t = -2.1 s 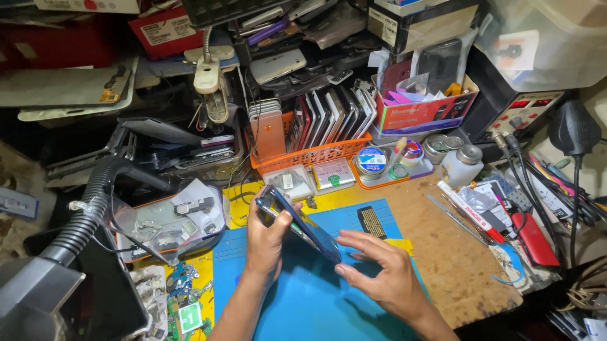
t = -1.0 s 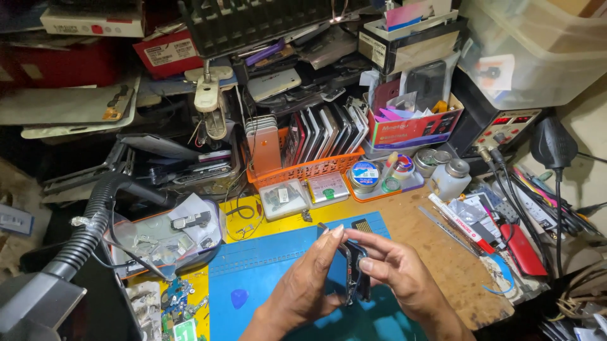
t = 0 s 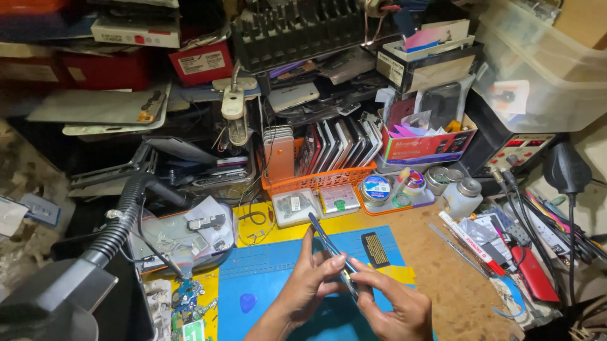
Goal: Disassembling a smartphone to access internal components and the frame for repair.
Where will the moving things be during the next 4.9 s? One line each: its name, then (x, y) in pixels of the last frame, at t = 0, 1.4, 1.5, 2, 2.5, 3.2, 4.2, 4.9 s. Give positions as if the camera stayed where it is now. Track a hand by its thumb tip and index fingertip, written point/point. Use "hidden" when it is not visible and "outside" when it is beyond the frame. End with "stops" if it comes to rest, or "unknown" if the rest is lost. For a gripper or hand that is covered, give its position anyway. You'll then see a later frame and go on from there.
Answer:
smartphone body with screen and battery: (331, 258) (338, 258) (338, 259) (340, 260) (327, 260) (333, 279) (339, 277) (314, 253)
dark blue phone back cover: (334, 252) (349, 247) (351, 247) (354, 249) (335, 264) (355, 282) (357, 282) (323, 247)
left hand: (343, 257)/(319, 221) (355, 295)/(326, 215) (353, 292)/(327, 213) (349, 299)/(332, 211) (335, 282)/(321, 206) (339, 290)/(336, 227) (347, 292)/(336, 226) (318, 246)/(298, 213)
right hand: (361, 284)/(353, 277) (358, 265)/(345, 225) (360, 264)/(345, 224) (364, 262)/(348, 223) (333, 264)/(337, 209) (347, 266)/(337, 222) (349, 265)/(340, 221) (343, 297)/(347, 281)

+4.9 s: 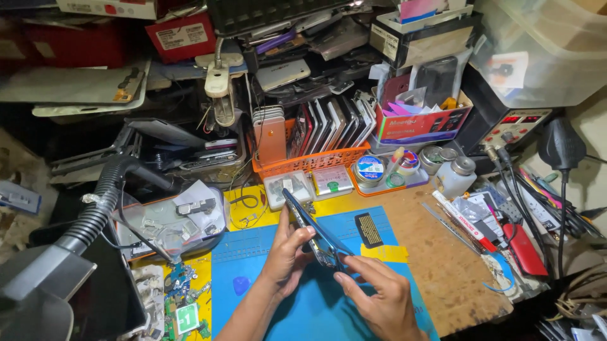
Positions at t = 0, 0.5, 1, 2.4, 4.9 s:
smartphone body with screen and battery: (309, 235) (310, 240) (309, 242) (340, 257) (332, 267)
dark blue phone back cover: (319, 229) (324, 225) (325, 231) (364, 251) (357, 261)
left hand: (313, 228)/(293, 195) (312, 237)/(305, 196) (294, 214)/(307, 203) (358, 280)/(345, 217) (331, 260)/(347, 236)
right hand: (339, 278)/(343, 262) (355, 268)/(356, 263) (354, 276)/(353, 269) (380, 274)/(357, 239) (361, 260)/(352, 240)

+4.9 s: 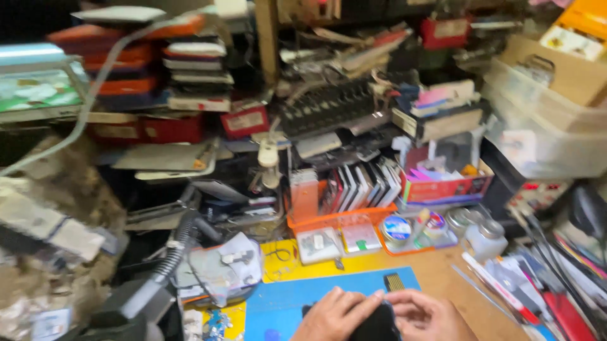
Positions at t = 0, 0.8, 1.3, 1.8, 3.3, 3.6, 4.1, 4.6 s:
smartphone body with screen and battery: (365, 324) (368, 326) (366, 327) (346, 298) (323, 303) (328, 306) (323, 301) (358, 324)
dark blue phone back cover: (391, 320) (417, 294) (415, 302) (393, 283) (375, 301) (381, 300) (374, 305) (369, 293)
left hand: (365, 314)/(380, 291) outside/(384, 292) outside/(383, 291) (366, 317)/(356, 262) (313, 264)/(344, 277) (317, 271)/(351, 289) (306, 262)/(347, 267) outside/(365, 271)
right hand: (395, 321)/(385, 299) (403, 327)/(384, 306) (400, 326)/(382, 306) (379, 313)/(378, 248) (385, 283)/(372, 255) (373, 289)/(371, 250) (374, 293)/(375, 260) (378, 297)/(374, 306)

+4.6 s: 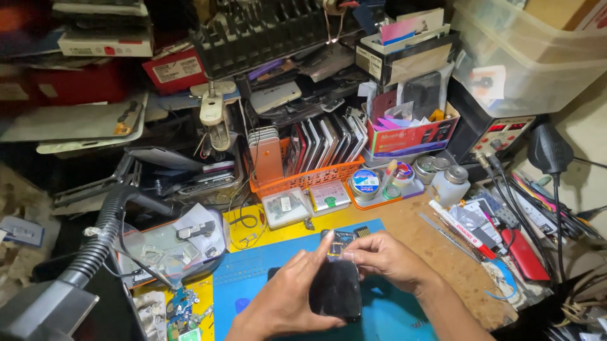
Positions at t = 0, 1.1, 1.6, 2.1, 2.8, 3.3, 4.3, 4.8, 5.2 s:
smartphone body with screen and battery: (324, 288) (291, 263) (291, 271) (288, 270) (270, 260) (274, 271) (271, 280) (272, 280) (261, 264)
dark blue phone back cover: (341, 252) (341, 252) (341, 252) (341, 252) (341, 252) (341, 252) (317, 278) (318, 285) (314, 290)
left hand: (344, 324)/(330, 233) (285, 245)/(314, 237) (284, 235)/(330, 247) (300, 245)/(317, 238) (278, 229)/(294, 228) (289, 240)/(290, 243) (286, 255)/(262, 266) (285, 248)/(254, 252) (318, 268)/(307, 272)
right hand: (345, 256)/(342, 265) (371, 262)/(368, 265) (361, 254)/(356, 254) (341, 263)/(334, 256) (326, 276)/(322, 263) (361, 249)/(360, 238) (351, 234)/(352, 234) (351, 240)/(350, 240) (347, 245)/(348, 246)

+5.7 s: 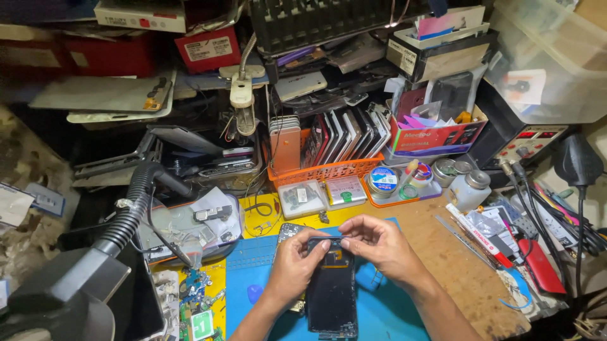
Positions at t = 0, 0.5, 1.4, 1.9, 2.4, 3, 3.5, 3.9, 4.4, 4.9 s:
dark blue phone back cover: (333, 287) (335, 287) (336, 286) (336, 290) (334, 292) (353, 238) (362, 241) (373, 260) (357, 269) (348, 245)
left hand: (330, 242)/(333, 240) (328, 243)/(331, 239) (328, 242)/(335, 241) (330, 246)/(333, 245) (331, 249)/(329, 255) (332, 248)/(343, 251) (334, 252)/(325, 255) (338, 265)/(328, 264) (329, 251)/(330, 248) (336, 256)/(335, 249)
right hand: (342, 244)/(341, 233) (341, 242)/(341, 230) (344, 240)/(342, 235) (339, 245)/(336, 240) (341, 248)/(340, 243) (355, 249)/(359, 245) (335, 268)/(330, 264) (343, 256)/(339, 227) (342, 243)/(346, 220) (343, 248)/(346, 254)

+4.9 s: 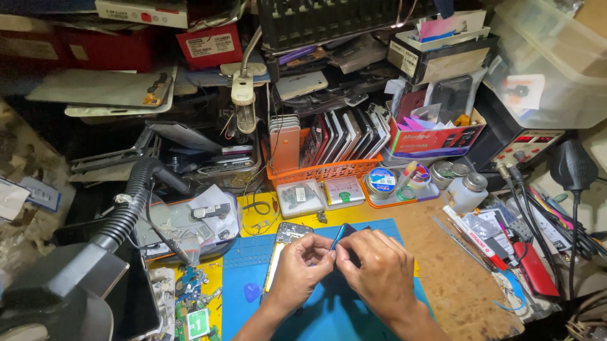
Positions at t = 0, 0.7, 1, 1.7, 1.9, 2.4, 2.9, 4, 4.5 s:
dark blue phone back cover: (351, 242) (367, 285) (365, 287) (366, 290) (366, 290) (368, 293) (357, 292) (334, 245) (350, 254)
left hand: (335, 255)/(334, 247) (336, 252)/(337, 251) (336, 252)/(338, 246) (335, 254)/(335, 254) (334, 255)/(334, 255) (342, 265)/(332, 256) (333, 250)/(335, 250) (296, 221)/(298, 217) (314, 232)/(314, 228)
right hand: (343, 247)/(346, 253) (345, 247)/(350, 238) (345, 243)/(349, 236) (342, 250)/(342, 239) (343, 250)/(341, 240) (342, 254)/(343, 259) (345, 253)/(350, 255) (377, 284)/(378, 279) (373, 254)/(368, 236)

